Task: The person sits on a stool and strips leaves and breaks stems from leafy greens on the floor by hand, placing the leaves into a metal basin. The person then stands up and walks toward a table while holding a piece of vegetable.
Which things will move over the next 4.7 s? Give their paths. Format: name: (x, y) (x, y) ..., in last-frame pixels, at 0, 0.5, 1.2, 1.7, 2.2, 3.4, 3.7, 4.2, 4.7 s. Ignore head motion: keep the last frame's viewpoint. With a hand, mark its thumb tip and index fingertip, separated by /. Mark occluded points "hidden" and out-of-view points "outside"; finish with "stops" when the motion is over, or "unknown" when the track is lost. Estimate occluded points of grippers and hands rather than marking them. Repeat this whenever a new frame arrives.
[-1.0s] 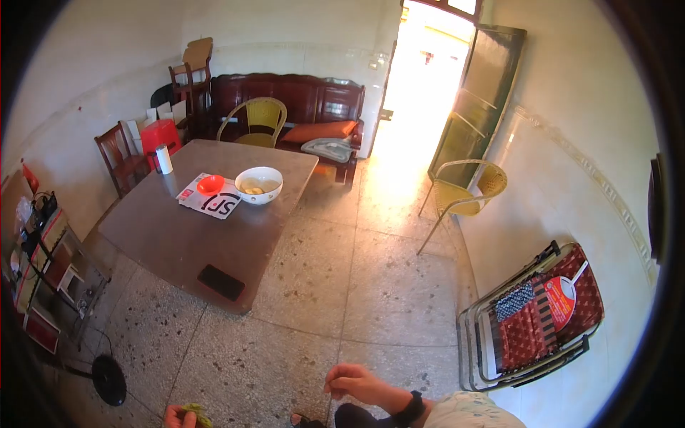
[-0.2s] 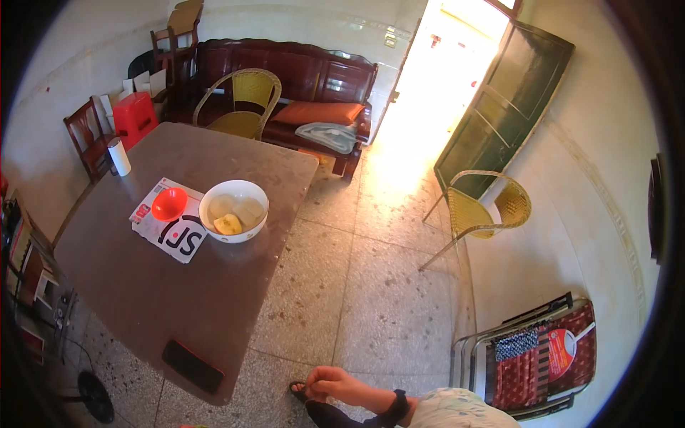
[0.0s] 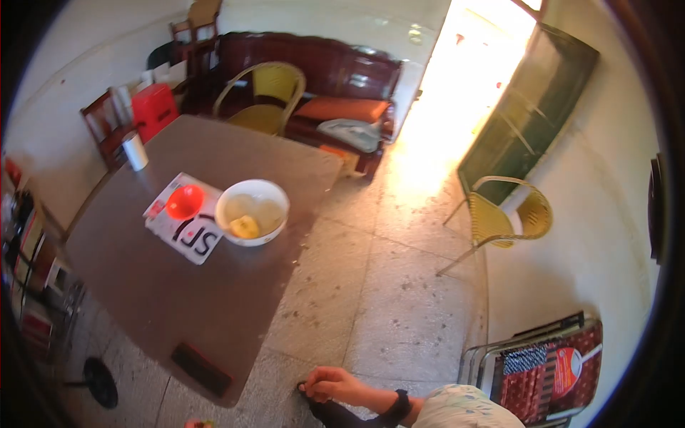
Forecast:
small leafy green vegetable sprig: (203, 424) outside hidden hidden (269, 407) (320, 307) (324, 303) (288, 331) (280, 406)
left hand: (207, 426)/(204, 423) outside (276, 422)/(275, 423) (278, 410)/(278, 411) (269, 410)/(271, 412) (204, 359)/(171, 366) (204, 360)/(171, 360) (250, 361)/(243, 363) (285, 411)/(282, 412)
right hand: (312, 387)/(308, 388) (310, 391)/(307, 391) (306, 394)/(304, 393) (280, 405)/(278, 403) (275, 410)/(271, 407) (332, 306)/(329, 303) (335, 302)/(331, 300) (299, 329)/(295, 327) (292, 405)/(288, 403)

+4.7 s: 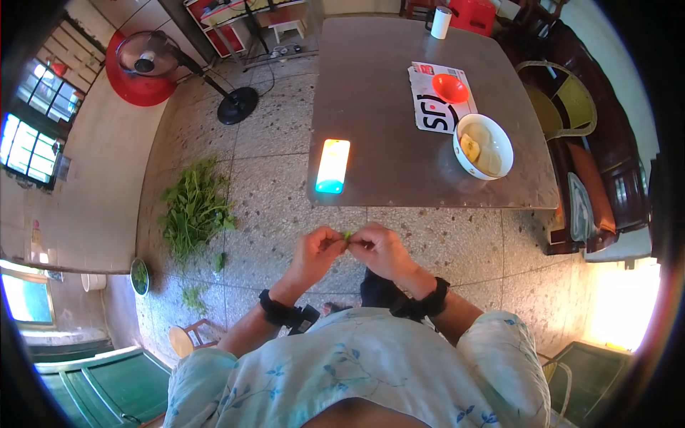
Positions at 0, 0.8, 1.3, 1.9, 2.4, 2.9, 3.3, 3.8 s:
small leafy green vegetable sprig: (347, 238) (276, 286) (226, 293) (146, 299) (113, 297) (89, 333) (114, 370) (141, 376)
left hand: (341, 244)/(340, 242) (272, 288)/(274, 288) (225, 296)/(227, 292) (148, 304)/(145, 301) (111, 301)/(109, 295) (87, 336)/(85, 329) (113, 373)/(110, 368) (141, 378)/(139, 375)
right hand: (353, 247)/(353, 243) (280, 298)/(283, 293) (227, 302)/(231, 299) (148, 299)/(150, 301) (111, 294)/(113, 294) (76, 294)/(77, 293) (19, 219)/(21, 224) (40, 314)/(40, 312)

